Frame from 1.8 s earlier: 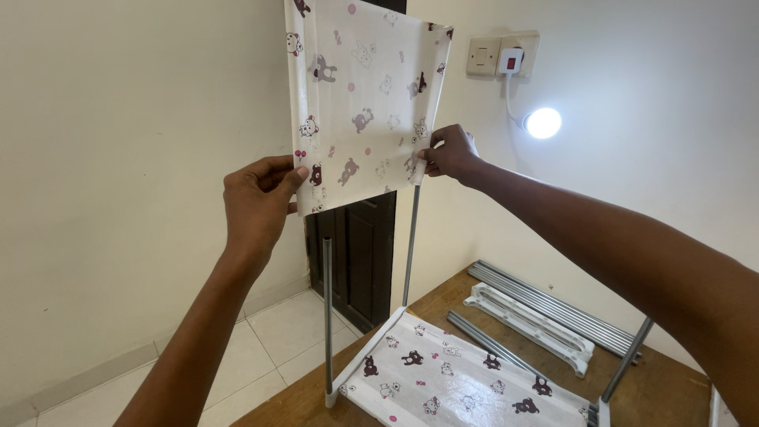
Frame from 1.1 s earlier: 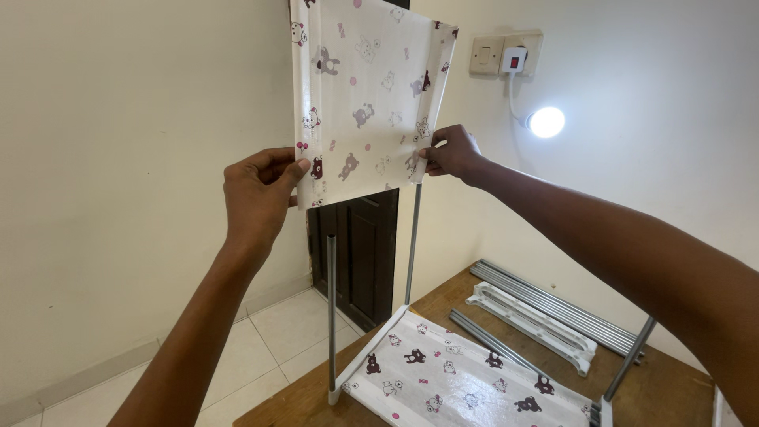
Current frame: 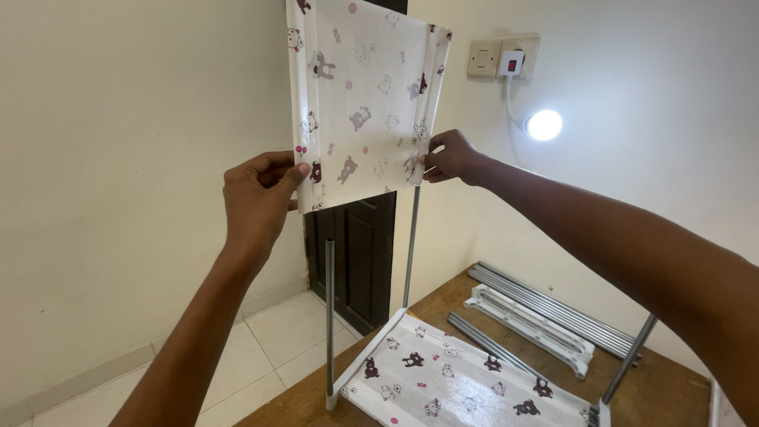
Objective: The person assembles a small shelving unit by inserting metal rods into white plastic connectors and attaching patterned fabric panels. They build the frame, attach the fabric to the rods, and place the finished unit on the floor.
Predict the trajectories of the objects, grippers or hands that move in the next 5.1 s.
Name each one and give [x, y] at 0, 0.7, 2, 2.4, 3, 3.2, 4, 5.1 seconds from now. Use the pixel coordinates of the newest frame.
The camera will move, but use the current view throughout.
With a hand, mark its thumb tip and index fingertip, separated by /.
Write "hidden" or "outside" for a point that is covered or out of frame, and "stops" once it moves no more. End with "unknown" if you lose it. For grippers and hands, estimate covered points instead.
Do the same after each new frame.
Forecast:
bear-print fabric side panel: [364, 104] [359, 106] [347, 128] [343, 130] [346, 138] [345, 134] [347, 135] [358, 135]
left hand: [304, 164]/[302, 156] [293, 172]/[292, 165] [309, 180]/[306, 180] [304, 191]/[301, 178] [303, 202]/[301, 188] [302, 200]/[301, 188] [303, 201]/[304, 195] [314, 229]/[314, 203]
right hand: [419, 160]/[423, 159] [422, 166]/[428, 165] [389, 161]/[398, 156] [301, 213]/[309, 197] [305, 216]/[312, 211] [303, 217]/[308, 212] [313, 218]/[320, 217] [316, 220]/[327, 219]

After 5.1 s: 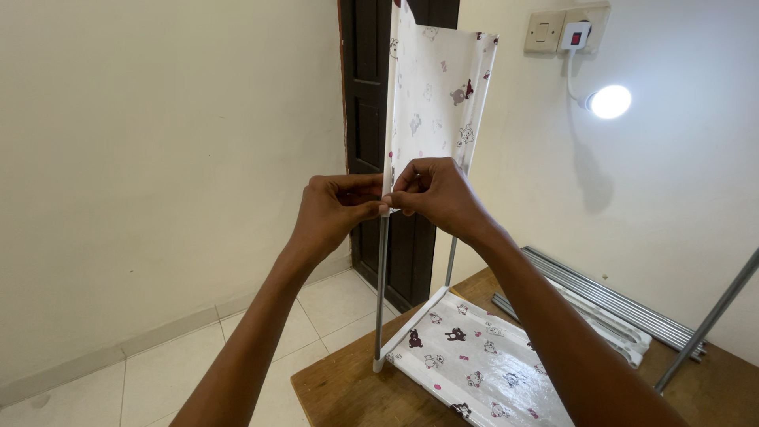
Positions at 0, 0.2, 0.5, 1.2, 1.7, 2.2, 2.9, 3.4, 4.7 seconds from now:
bear-print fabric side panel: [434, 107] [435, 103] [435, 108] [426, 183] [423, 225] [418, 258] [408, 243] stops
left hand: [385, 205]/[384, 179] [388, 212]/[385, 186] [393, 205]/[386, 194] [390, 275]/[382, 265] [389, 280]/[378, 272] [385, 281]/[375, 277] [424, 240]/[417, 232] outside outside
right hand: [387, 196]/[397, 195] [404, 193]/[409, 192] [490, 159]/[498, 152] [462, 219]/[467, 218] [460, 212]/[464, 211] [456, 223]/[459, 220] [469, 230]/[471, 218] outside outside

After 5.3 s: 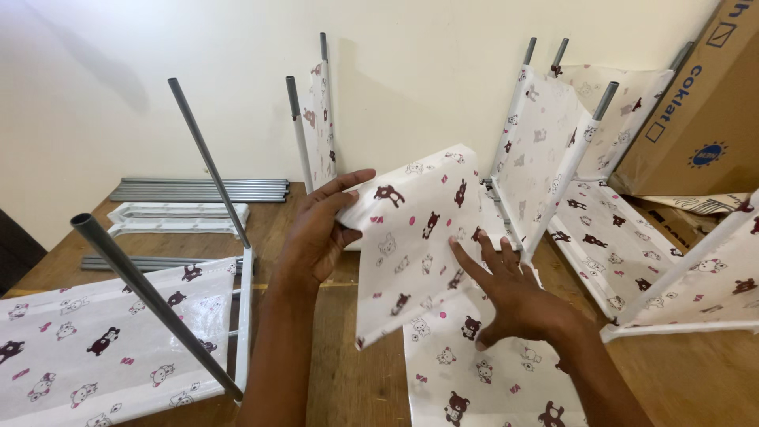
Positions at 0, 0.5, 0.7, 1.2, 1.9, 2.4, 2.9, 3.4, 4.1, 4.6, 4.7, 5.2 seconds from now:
bear-print fabric side panel: [417, 243] [441, 226] [462, 209] [498, 239] [486, 239] [324, 29] outside outside outside hidden hidden hidden
left hand: [354, 191]/[372, 176] [388, 185]/[415, 152] [390, 188]/[401, 145] [420, 254]/[408, 201] [395, 231]/[391, 211] [187, 19]/[153, 3] outside/[181, 1] outside [180, 69]/[178, 49] [32, 31]/[71, 31] [39, 81]/[67, 65] [59, 145]/[71, 116]
right hand: [479, 352]/[451, 242] [411, 320]/[462, 218] [441, 264]/[458, 234] [509, 233]/[502, 236] [543, 218]/[538, 212] [434, 74]/[432, 83] outside outside outside [34, 36]/[108, 44] outside/[84, 29] outside/[44, 26]

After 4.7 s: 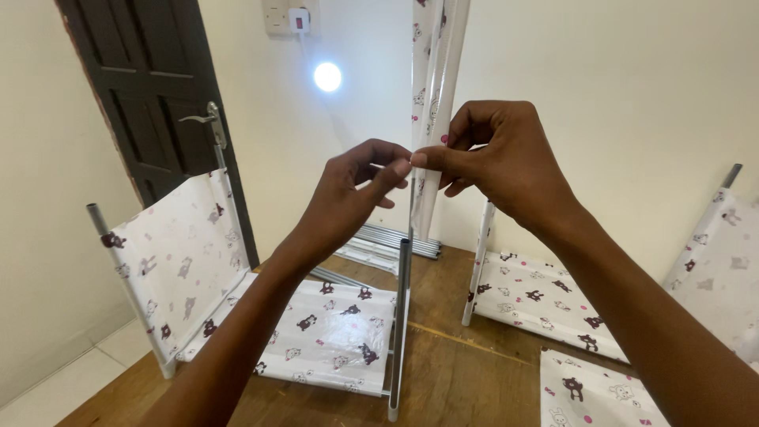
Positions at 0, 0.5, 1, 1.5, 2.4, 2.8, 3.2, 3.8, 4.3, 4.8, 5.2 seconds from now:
bear-print fabric side panel: [436, 101] [439, 87] [434, 88] [435, 89] [446, 161] [431, 169] [426, 210] [418, 264] [420, 262] [406, 273] [406, 273]
left hand: [405, 173]/[404, 163] [410, 204]/[411, 190] [410, 207]/[409, 193] [414, 209]/[409, 193] [411, 278]/[410, 262] [415, 248]/[409, 239] [418, 296]/[407, 282] [422, 322]/[408, 308] [438, 289]/[414, 266] [543, 273]/[556, 248] [516, 263]/[520, 258]
right hand: [420, 153]/[445, 156] [400, 151]/[430, 153] [402, 165]/[433, 170] [402, 167]/[429, 166] [431, 191]/[427, 185] [427, 195]/[422, 197] [429, 222]/[427, 221] [422, 247]/[422, 245] [431, 249]/[428, 243] [543, 280]/[542, 252] [574, 289]/[591, 294]

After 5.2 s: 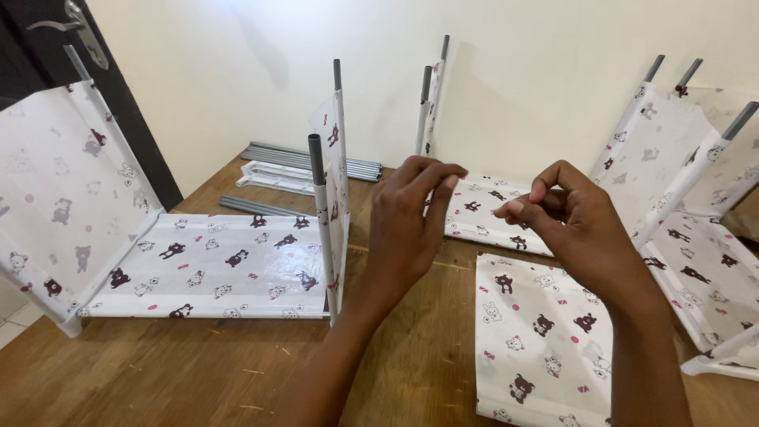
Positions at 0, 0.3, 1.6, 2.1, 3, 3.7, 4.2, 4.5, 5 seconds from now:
bear-print fabric side panel: [65, 202] [65, 202] [65, 202] [65, 202] [214, 194] outside outside outside outside
bear-print fabric side panel: [332, 196] [332, 196] [332, 196] [332, 196] [423, 201] [295, 123] outside outside outside
shelf frame with metal rods and fabric base: [219, 264] [219, 264] [219, 264] [219, 264] [309, 230] [166, 210] outside outside outside
left hand: [452, 177]/[458, 171] [424, 159]/[432, 143] [143, 71]/[165, 69] [45, 149]/outside [195, 233]/[185, 231] outside outside outside outside
right hand: [515, 202]/[531, 207] [503, 208]/[521, 209] [381, 112]/[381, 134] [350, 197]/[384, 188] [418, 274]/[431, 283] [325, 210]/[336, 217] [62, 195]/[102, 209] outside outside

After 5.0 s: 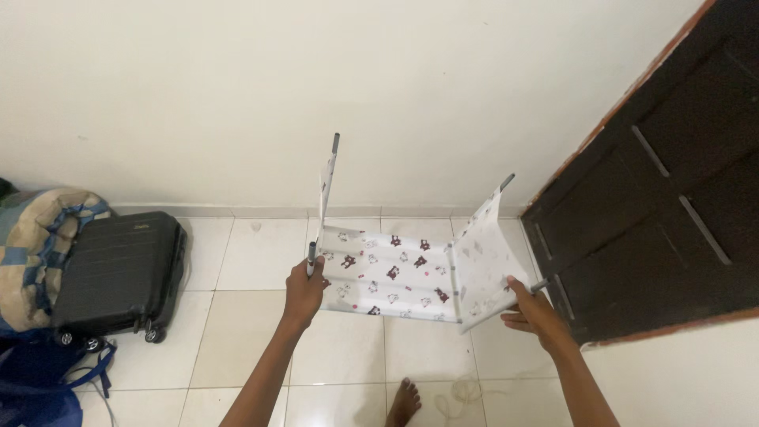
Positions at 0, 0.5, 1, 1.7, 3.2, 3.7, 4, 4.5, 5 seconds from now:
bear-print fabric side panel: [324, 208] [306, 191] [306, 183] [314, 211] [328, 212] [328, 212] [328, 212] hidden hidden
bear-print fabric side panel: [489, 261] [446, 203] [420, 191] [404, 226] stops
shelf frame with metal rods and fabric base: [388, 275] [372, 221] [361, 206] [355, 229] [373, 228] stops
left hand: [320, 254]/[324, 269] [308, 224]/[310, 231] [306, 210]/[306, 227] [313, 229]/[309, 232] [341, 116]/[341, 108] [465, 159]/[448, 139] [564, 220]/[555, 189] [659, 332]/[666, 326] outside
right hand: [511, 279]/[510, 293] [465, 216]/[464, 234] [436, 210]/[438, 220] [410, 244]/[412, 247] [479, 153]/[476, 149] [633, 271]/[648, 269] [684, 355]/[712, 356] outside outside

